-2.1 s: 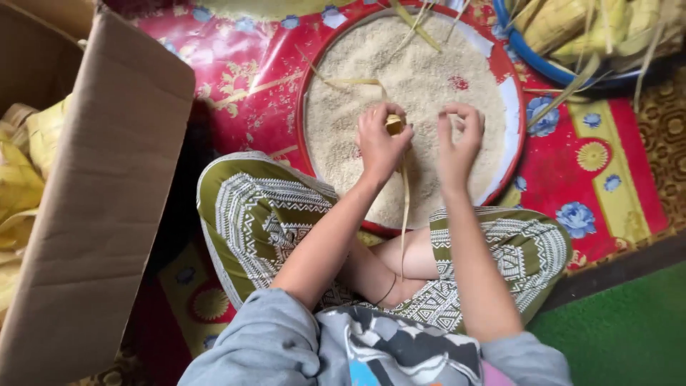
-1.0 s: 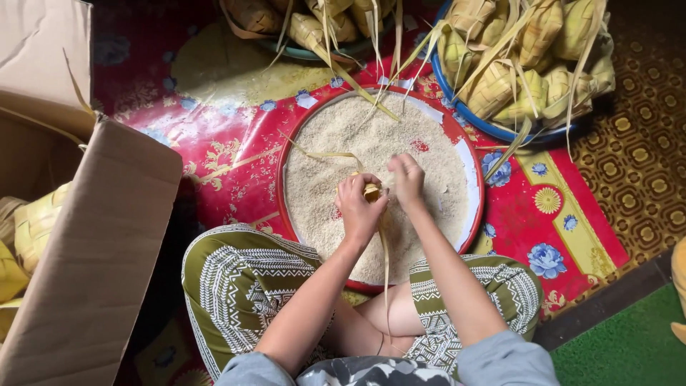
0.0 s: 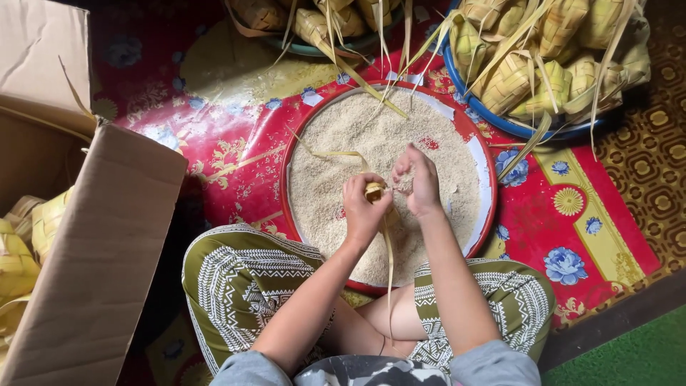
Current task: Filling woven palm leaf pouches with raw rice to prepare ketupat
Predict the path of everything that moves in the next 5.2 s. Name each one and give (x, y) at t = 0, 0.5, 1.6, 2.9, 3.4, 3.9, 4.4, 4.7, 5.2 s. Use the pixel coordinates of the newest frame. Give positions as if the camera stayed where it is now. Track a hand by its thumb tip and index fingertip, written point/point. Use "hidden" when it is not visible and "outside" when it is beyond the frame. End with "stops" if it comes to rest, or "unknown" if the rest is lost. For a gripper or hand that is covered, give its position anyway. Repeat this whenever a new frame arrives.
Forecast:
left hand: (391, 195)/(380, 185) (383, 181)/(383, 176) (394, 182)/(393, 176) (396, 196)/(388, 186) stops
right hand: (412, 144)/(408, 171) (387, 178)/(398, 180) (388, 192)/(397, 196) (389, 165)/(391, 173) (423, 138)/(421, 168) (398, 161)/(396, 164) (432, 141)/(430, 167) (396, 147)/(400, 167) (403, 159)/(396, 164)

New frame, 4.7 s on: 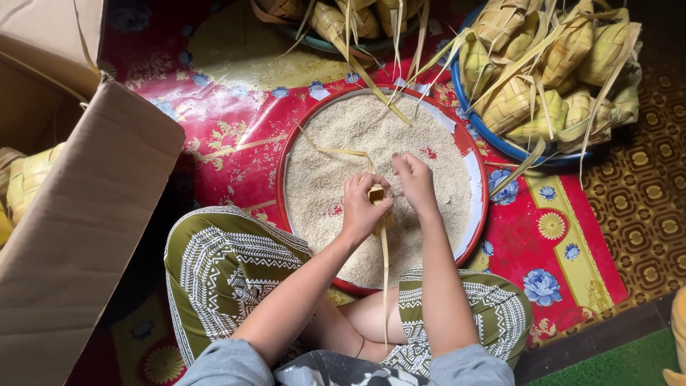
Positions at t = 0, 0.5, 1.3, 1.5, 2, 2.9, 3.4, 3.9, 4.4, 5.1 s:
right hand: (399, 154)/(399, 174) (401, 167)/(393, 171) (387, 180)/(389, 190) (405, 156)/(397, 165) (400, 165)/(406, 174) (406, 147)/(403, 172) (385, 179)/(386, 180) (408, 147)/(411, 177) (376, 170)/(382, 176) (389, 164)/(390, 174)

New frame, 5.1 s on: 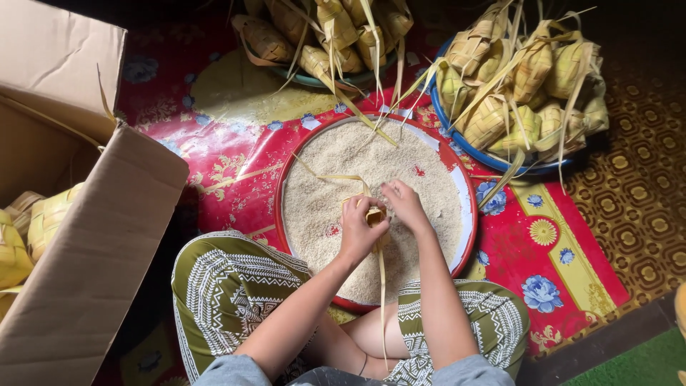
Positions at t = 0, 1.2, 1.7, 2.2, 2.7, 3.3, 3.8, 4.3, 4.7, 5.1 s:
woven palm leaf pouch: (374, 219) (363, 240) (357, 226) (361, 226) (368, 228) stops
left hand: (388, 221)/(381, 210) (369, 229)/(365, 220) (369, 221)/(365, 214) (371, 220)/(362, 211) (382, 228)/(376, 219) (388, 227)/(378, 217) (380, 218)/(371, 211) (388, 234)/(382, 222) (379, 227)/(377, 216) (381, 225)/(378, 219)
right hand: (382, 183)/(384, 193) (376, 235)/(378, 236) (390, 213)/(409, 205) (374, 201)/(381, 204) (371, 203)/(384, 204) (382, 183)/(386, 207) (375, 224)/(380, 225) (408, 177)/(399, 191) (384, 212)/(391, 216) (376, 200)/(373, 201)

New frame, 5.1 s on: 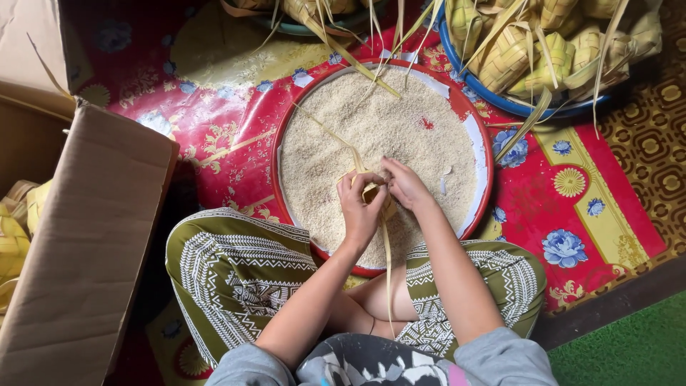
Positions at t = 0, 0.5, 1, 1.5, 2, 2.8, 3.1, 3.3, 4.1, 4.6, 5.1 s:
right hand: (379, 160)/(376, 161) (391, 144)/(390, 146) (383, 167)/(389, 157) (380, 167)/(382, 158) (385, 180)/(384, 183) (386, 168)/(399, 158) (377, 172)/(381, 162) (393, 142)/(393, 142) (378, 174)/(384, 147) (379, 164)/(380, 163) (405, 131)/(405, 163)

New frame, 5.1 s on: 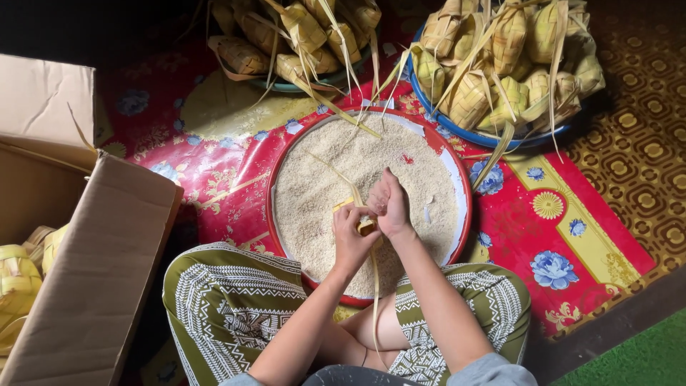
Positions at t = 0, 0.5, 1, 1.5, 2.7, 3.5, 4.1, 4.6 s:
woven palm leaf pouch: (361, 223) (360, 225) (356, 227) (353, 214) (340, 197) (344, 200) (348, 200) (356, 202)
left hand: (377, 228)/(372, 218) (372, 228)/(364, 216) (364, 225)/(356, 213) (362, 205)/(352, 198) (351, 192)/(343, 186) (353, 198)/(347, 189) (357, 198)/(352, 189) (365, 198)/(362, 191)
right hand: (385, 169)/(388, 197) (364, 173)/(371, 199) (373, 198)/(379, 201) (377, 219)/(381, 228) (360, 194)/(356, 175) (360, 249)/(382, 213) (377, 214)/(378, 206) (395, 195)/(393, 205)

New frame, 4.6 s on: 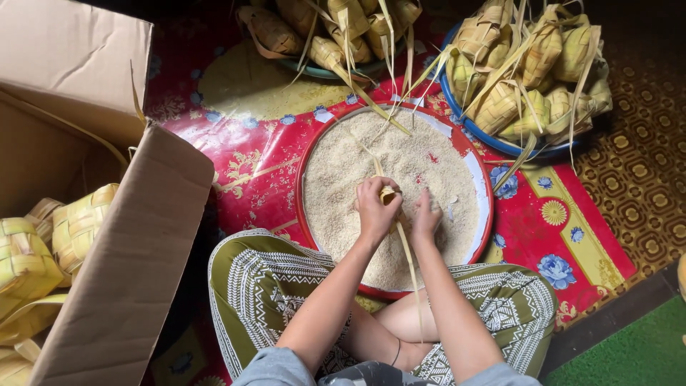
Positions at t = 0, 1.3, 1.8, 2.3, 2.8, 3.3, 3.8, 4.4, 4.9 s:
woven palm leaf pouch: (387, 198) (387, 205) (396, 213) (393, 210) (386, 210) (383, 216) (381, 221) (388, 211) (385, 214)
left hand: (397, 195)/(395, 189) (400, 200)/(391, 195) (409, 214)/(403, 207) (411, 208)/(399, 195) (404, 207)/(394, 188) (400, 210)/(389, 194) (401, 197)/(391, 190) (398, 195)/(398, 190) (399, 209)/(393, 204)
right hand: (418, 194)/(415, 204) (405, 223)/(407, 214) (436, 163)/(431, 182) (412, 213)/(421, 208) (399, 238)/(405, 224) (401, 233)/(408, 227) (400, 244)/(398, 239) (397, 206)/(394, 211) (434, 169)/(431, 194)

